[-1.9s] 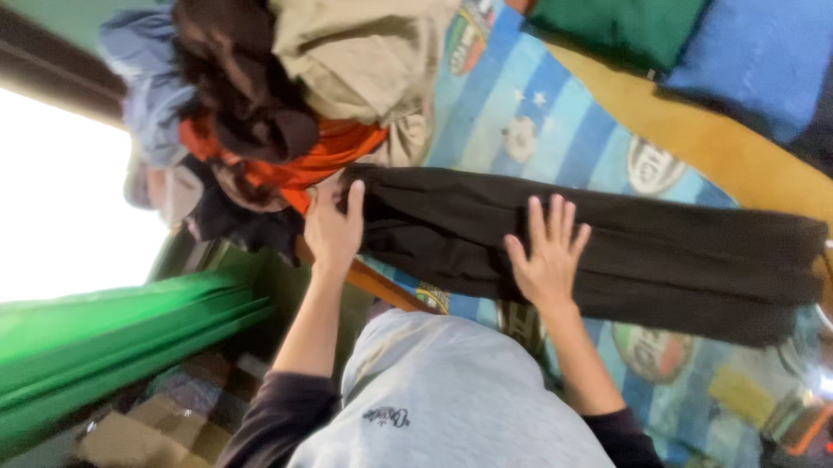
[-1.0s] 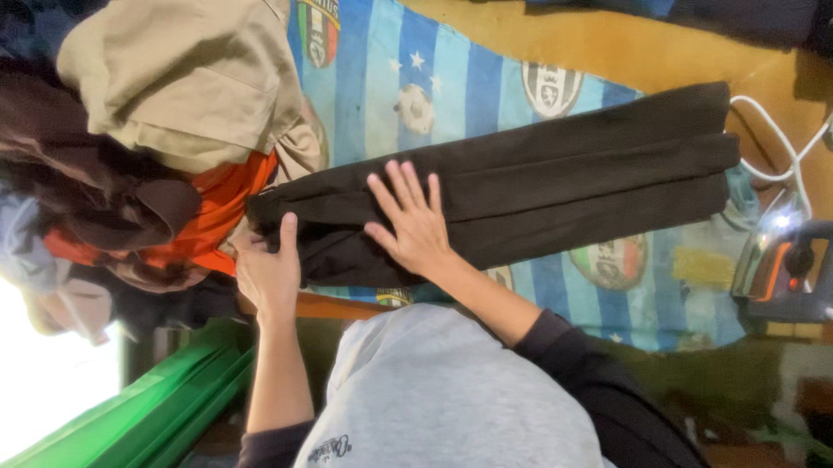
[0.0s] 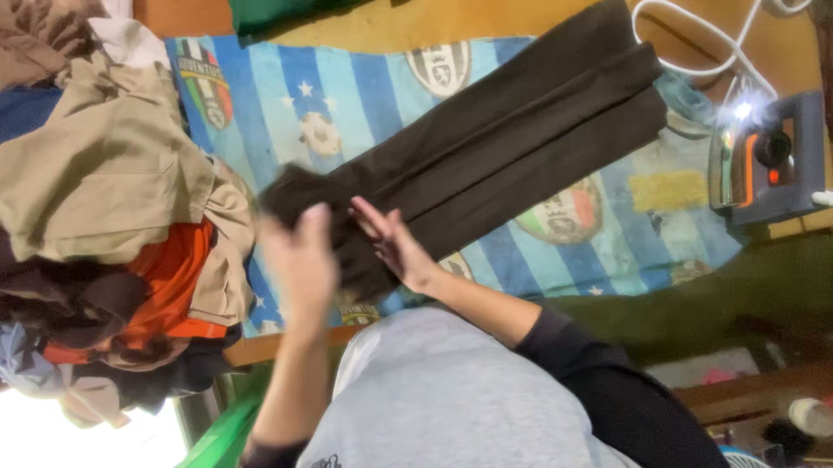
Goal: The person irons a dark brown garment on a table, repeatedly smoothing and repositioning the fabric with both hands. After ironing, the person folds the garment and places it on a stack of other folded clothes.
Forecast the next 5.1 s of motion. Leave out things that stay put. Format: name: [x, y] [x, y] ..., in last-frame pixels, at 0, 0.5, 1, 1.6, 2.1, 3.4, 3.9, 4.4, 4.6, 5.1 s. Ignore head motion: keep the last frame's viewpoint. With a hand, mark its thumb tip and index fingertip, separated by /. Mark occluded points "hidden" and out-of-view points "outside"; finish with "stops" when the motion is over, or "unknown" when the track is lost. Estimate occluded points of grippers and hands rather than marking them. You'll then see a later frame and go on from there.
dark brown pleated garment: [475, 162] [488, 148] [498, 145] [504, 154] [490, 147] [484, 139] [484, 159] [477, 169] [465, 160] outside
left hand: [321, 212]/[284, 196] [361, 237]/[317, 213] [427, 153]/[407, 121] [425, 145]/[416, 130] [374, 219]/[351, 216] [404, 159]/[378, 129] [411, 163]/[392, 155] [409, 181]/[402, 187] [386, 156]/[385, 155] outside
right hand: [386, 216]/[357, 204] [473, 215]/[441, 218] [486, 199]/[478, 196] [510, 209]/[539, 180] [437, 182]/[456, 134] [504, 186]/[503, 170] [520, 210]/[542, 192] [514, 192]/[505, 190] [510, 152]/[498, 150] outside

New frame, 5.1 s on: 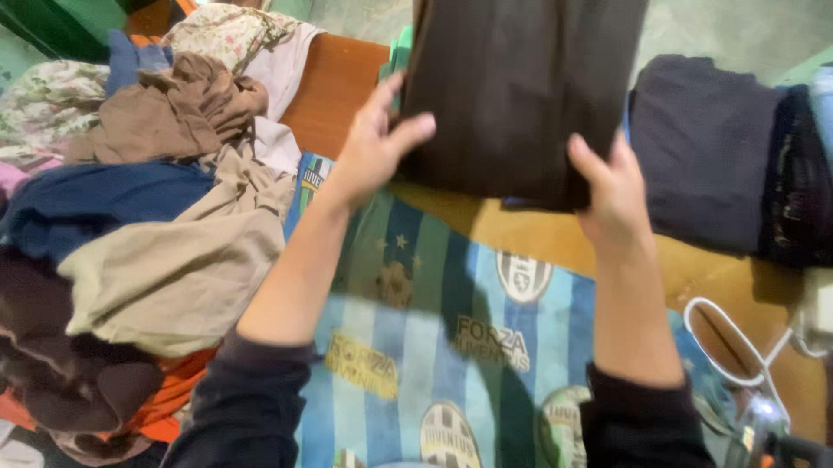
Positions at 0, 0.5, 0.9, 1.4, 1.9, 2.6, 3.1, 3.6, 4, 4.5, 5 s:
dark brown pleated garment: [521, 91] [459, 130] stops
beige garment: [176, 273] [176, 273] [176, 273] [358, 427] outside outside outside outside outside [314, 366] [320, 271]
light brown wrinkled garment: [169, 114] [169, 114] [169, 114] [169, 114] [169, 114] [169, 114] [401, 291] [588, 369] [571, 348] [549, 331] [524, 322]
navy blue garment: [104, 202] [104, 202] [104, 202] [104, 202] [104, 202] [104, 202] [104, 202] [104, 202] [104, 202] [171, 302] [210, 310]
mauve garment with dark trim: [135, 454] [135, 454] [135, 454] [135, 454] [135, 454] [135, 454] [135, 454] [135, 454] [135, 454] [135, 454] [93, 441]
left hand: [427, 134]/[411, 86] [388, 146]/[364, 140] [288, 334]/[303, 315] outside outside [292, 460]/[282, 436] outside outside/[435, 457] [476, 462]/[477, 412] [204, 341]/[213, 341] [61, 458]/outside
right hand: [575, 153]/[579, 114] [511, 171]/[523, 157] [541, 341]/[538, 333] [496, 405]/[470, 384] outside [406, 427]/[412, 371] [432, 346]/[434, 333] [607, 431]/[614, 418] [608, 414]/[617, 400] [606, 391]/[618, 375] [591, 392]/[605, 374]

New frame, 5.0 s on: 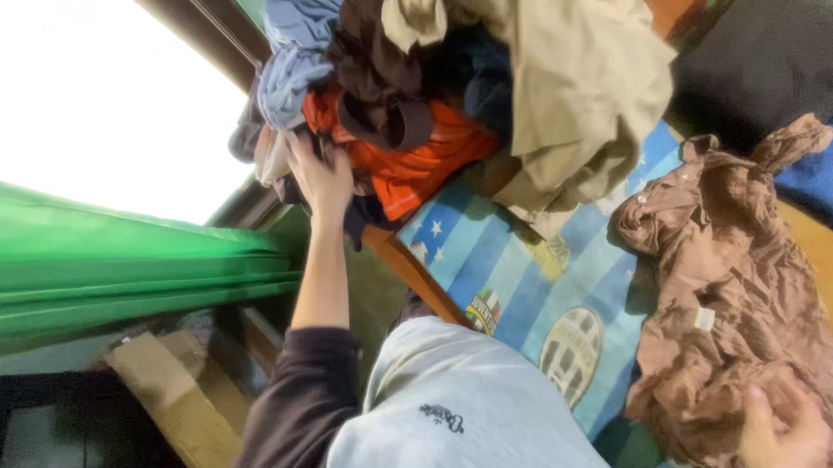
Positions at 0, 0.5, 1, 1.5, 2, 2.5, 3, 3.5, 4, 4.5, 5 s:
light brown wrinkled garment: [729, 292] [734, 290] [749, 323] outside outside outside hidden outside hidden hidden hidden
mauve garment with dark trim: [332, 153] [351, 143] [356, 154] [432, 263] stops
left hand: [344, 143]/[314, 130] [329, 147]/[340, 116] [335, 159]/[337, 131] [620, 327]/[666, 260] [607, 236]/[618, 186] [669, 440]/[720, 409] outside outside [819, 457]/[825, 414] [761, 401]/[813, 401] [788, 338]/outside
right hand: [749, 388]/[774, 384] [682, 359]/[750, 352] [742, 402]/[747, 393] outside outside outside outside outside outside outside outside

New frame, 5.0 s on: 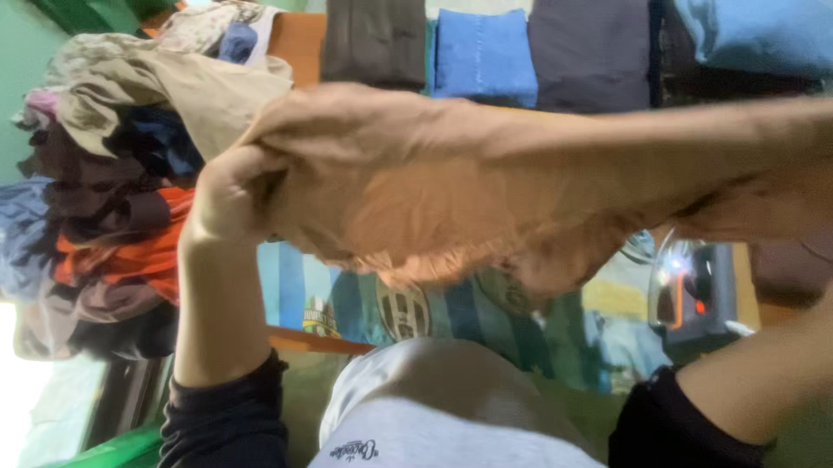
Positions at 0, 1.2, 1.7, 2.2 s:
light brown wrinkled garment: [482, 182] [440, 240] [427, 250] [488, 79]
left hand: [274, 153]/[308, 122] [363, 354]/[391, 350] [325, 166]/[340, 159] [265, 118]/[281, 104]
right hand: [799, 175]/[810, 145] [458, 352]/[466, 332] [567, 205]/[570, 196] [697, 152]/[698, 133]

